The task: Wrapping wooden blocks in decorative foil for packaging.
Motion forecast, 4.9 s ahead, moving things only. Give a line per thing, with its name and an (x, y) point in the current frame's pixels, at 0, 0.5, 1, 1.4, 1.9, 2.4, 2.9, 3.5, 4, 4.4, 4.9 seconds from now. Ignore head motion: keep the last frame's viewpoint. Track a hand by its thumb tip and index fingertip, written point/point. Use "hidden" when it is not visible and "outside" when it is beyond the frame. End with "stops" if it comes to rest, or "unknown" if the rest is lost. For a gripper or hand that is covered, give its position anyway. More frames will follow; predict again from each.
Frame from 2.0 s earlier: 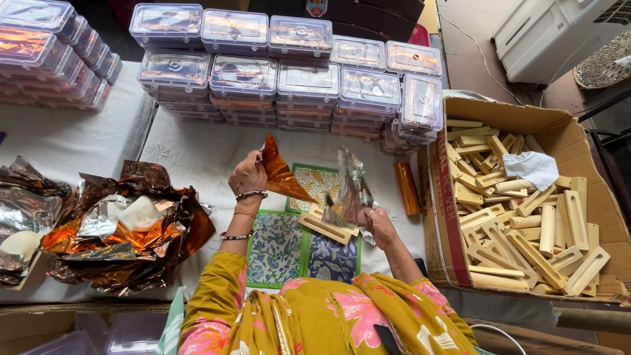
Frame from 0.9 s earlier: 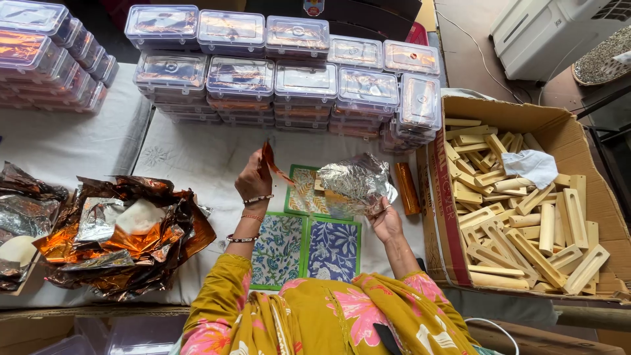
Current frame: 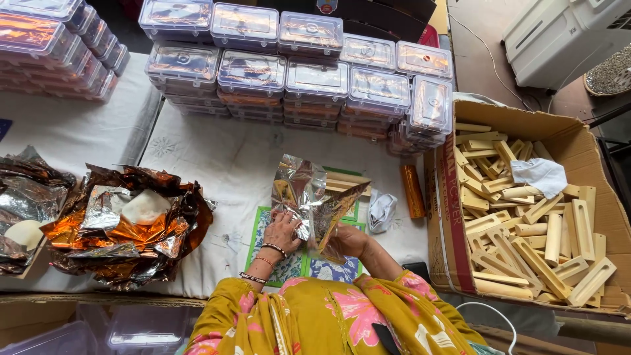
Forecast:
crinkled copper and silver foil sheet: (335, 212) (307, 199) (298, 202) (304, 187) (299, 207) (302, 199) (277, 203) (320, 220) (325, 220) (313, 232) (295, 213)
smooth copper and silver foil sheet: (298, 192) (282, 184) (282, 174) (282, 174) (274, 182) (266, 190) (267, 191) (269, 193) (280, 199) (292, 185) hidden
left hand: (296, 238)/(299, 221) (300, 242)/(296, 221) (291, 223)/(290, 225) (286, 218)/(284, 219) (271, 215)/(272, 217) (281, 224)/(266, 202) (283, 233)/(276, 217) (309, 237)/(304, 212) (292, 233)/(288, 207) (296, 230)/(303, 215) (297, 247)/(292, 245)
right hand: (327, 227)/(317, 230) (316, 203)/(310, 206) (322, 193)/(320, 195) (329, 179)/(327, 187) (309, 210)/(305, 206) (312, 213)/(316, 214) (309, 213)/(312, 209) (339, 208)/(339, 205) (337, 205)/(335, 199) (319, 199)/(311, 203) (319, 214)/(319, 217)

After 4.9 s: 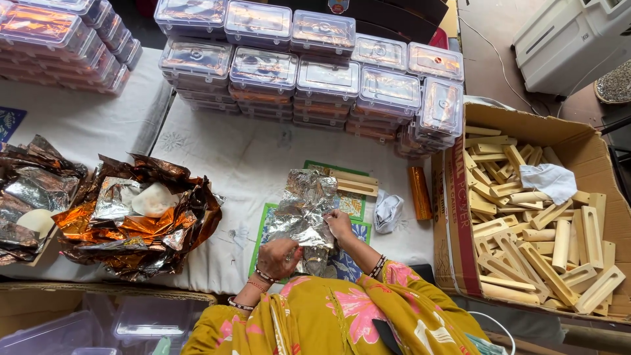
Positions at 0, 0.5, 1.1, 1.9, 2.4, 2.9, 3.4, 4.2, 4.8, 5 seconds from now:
crinkled copper and silver foil sheet: (306, 219) (314, 207) (318, 198) (318, 198) (318, 198) (318, 198) (322, 207) (329, 196) (334, 184) (331, 179)
pair of grooved wooden blocks: (353, 183) (353, 183) (347, 184) (339, 189) (320, 200) (312, 211) (338, 190) (314, 222) stops
left hand: (301, 249)/(297, 246) (311, 235)/(308, 205) (309, 234)/(307, 211) (315, 222)/(312, 200) (312, 200)/(308, 194) (312, 207)/(302, 204) (322, 242)/(321, 218) (309, 229)/(308, 210) (307, 235)/(307, 232) (308, 229)/(308, 223)
right hand: (324, 215)/(323, 218) (330, 215)/(335, 212) (350, 197)/(357, 177) (340, 199)/(344, 193) (326, 208)/(323, 204) (314, 227)/(318, 207) (335, 203)/(344, 186) (322, 233)/(317, 215) stops

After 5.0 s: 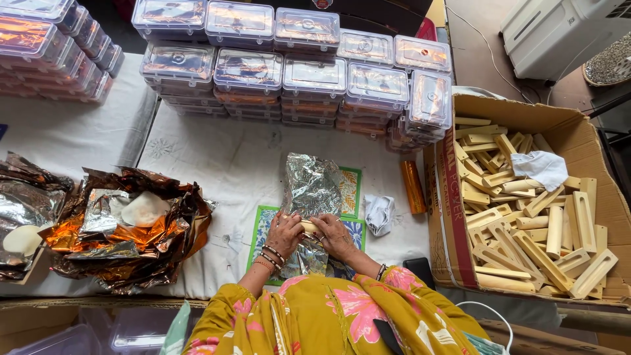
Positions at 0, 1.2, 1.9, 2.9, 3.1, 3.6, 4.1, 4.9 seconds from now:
crinkled copper and silver foil sheet: (313, 193) (310, 192) (310, 190) (306, 180) (308, 180) (306, 172) (308, 166) (305, 164)
left hand: (302, 234)/(301, 228) (303, 223)/(305, 210) (300, 213)/(302, 201) (295, 201)/(297, 186) (295, 195)/(297, 182) (296, 188)/(297, 176) (294, 183)/(296, 168) (324, 197)/(317, 172)
right hand: (316, 234)/(312, 219) (330, 209)/(331, 200) (320, 211)/(320, 206) (322, 195)/(323, 189) (321, 192)/(322, 185) (320, 183)/(322, 173) (318, 179)/(319, 166) (321, 172)/(325, 161)

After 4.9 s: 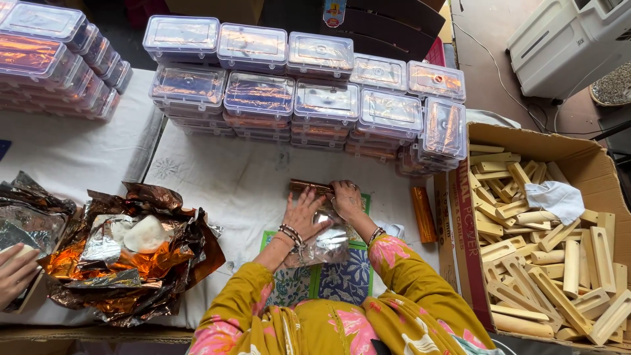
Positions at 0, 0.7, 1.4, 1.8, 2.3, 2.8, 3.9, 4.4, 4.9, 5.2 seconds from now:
crinkled copper and silver foil sheet: (312, 188) (346, 216) (344, 225) (377, 216) (415, 212) (422, 219) stops
smooth copper and silver foil sheet: (320, 240) (320, 240) (320, 240) (320, 240) (319, 258) (333, 274) stops
left hand: (330, 222)/(323, 195) (326, 212)/(318, 198) (336, 214)/(332, 209) (338, 229)/(325, 214) (323, 268)/(324, 245) stops
right hand: (327, 193)/(331, 182) (354, 215)/(347, 222) (348, 236)/(347, 218) (379, 229)/(382, 212) (410, 224)/(420, 215) (382, 306)/(388, 275) (464, 220)/(478, 202) (477, 204)/(469, 185) (469, 209)/(473, 194) (482, 206)/(491, 198)

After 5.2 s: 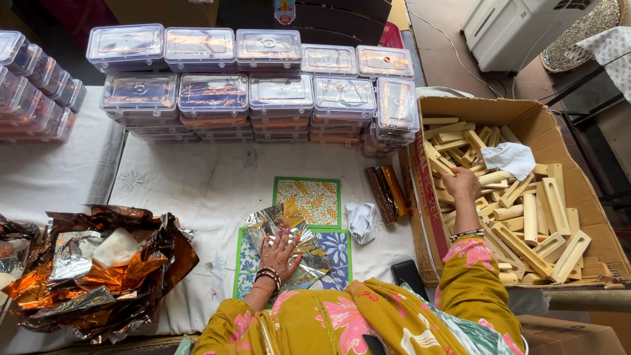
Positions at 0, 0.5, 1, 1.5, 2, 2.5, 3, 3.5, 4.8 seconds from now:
smooth copper and silver foil sheet: (288, 245) (288, 245) (288, 245) (288, 245) (288, 245) (285, 249) (284, 224) (293, 215) (300, 242)
pair of grooved wooden blocks: (442, 169) (399, 164) (305, 203) (303, 207) (303, 224) (325, 208) (325, 208) (337, 186) (303, 216)
left hand: (300, 257)/(298, 235) (297, 229)/(292, 215) (299, 206)/(298, 201) (282, 207)/(283, 199) (292, 230)/(292, 218) (295, 275)/(292, 250) (285, 241)/(293, 225) (301, 237)/(305, 211) (299, 227)/(280, 215)
right hand: (445, 178)/(452, 169) (409, 185)/(411, 168) (325, 220)/(323, 207) (325, 224)/(324, 207) (319, 236)/(319, 226) (339, 227)/(342, 217) (333, 227)/(337, 211) (340, 207)/(347, 196) (314, 234)/(314, 219)

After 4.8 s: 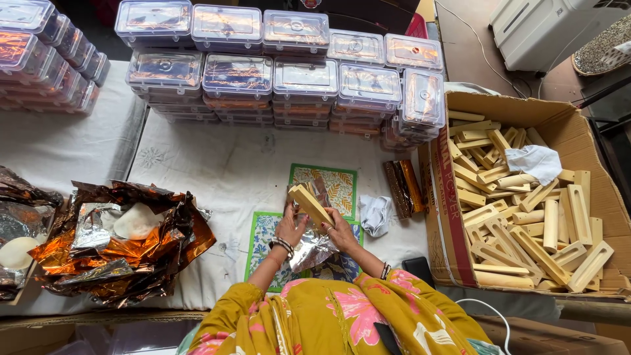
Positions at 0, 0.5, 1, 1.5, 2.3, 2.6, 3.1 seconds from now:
smooth copper and silver foil sheet: (311, 229) (320, 226) (314, 196) (302, 192) (296, 202) (295, 199) (294, 214)
pair of grooved wooden blocks: (312, 206) (327, 195) (320, 203) (309, 211) stops
left hand: (307, 216)/(289, 204) (311, 242)/(312, 222) (300, 218)/(297, 193) (291, 226)/(289, 209) (295, 236)/(287, 216) (295, 237)/(289, 216) (288, 237)/(289, 222)
right hand: (322, 224)/(323, 209) (331, 213)/(332, 202) (329, 218)/(332, 204) (327, 225)/(325, 207) (331, 221)/(324, 202) (327, 220)/(324, 202) (323, 223)/(324, 205)

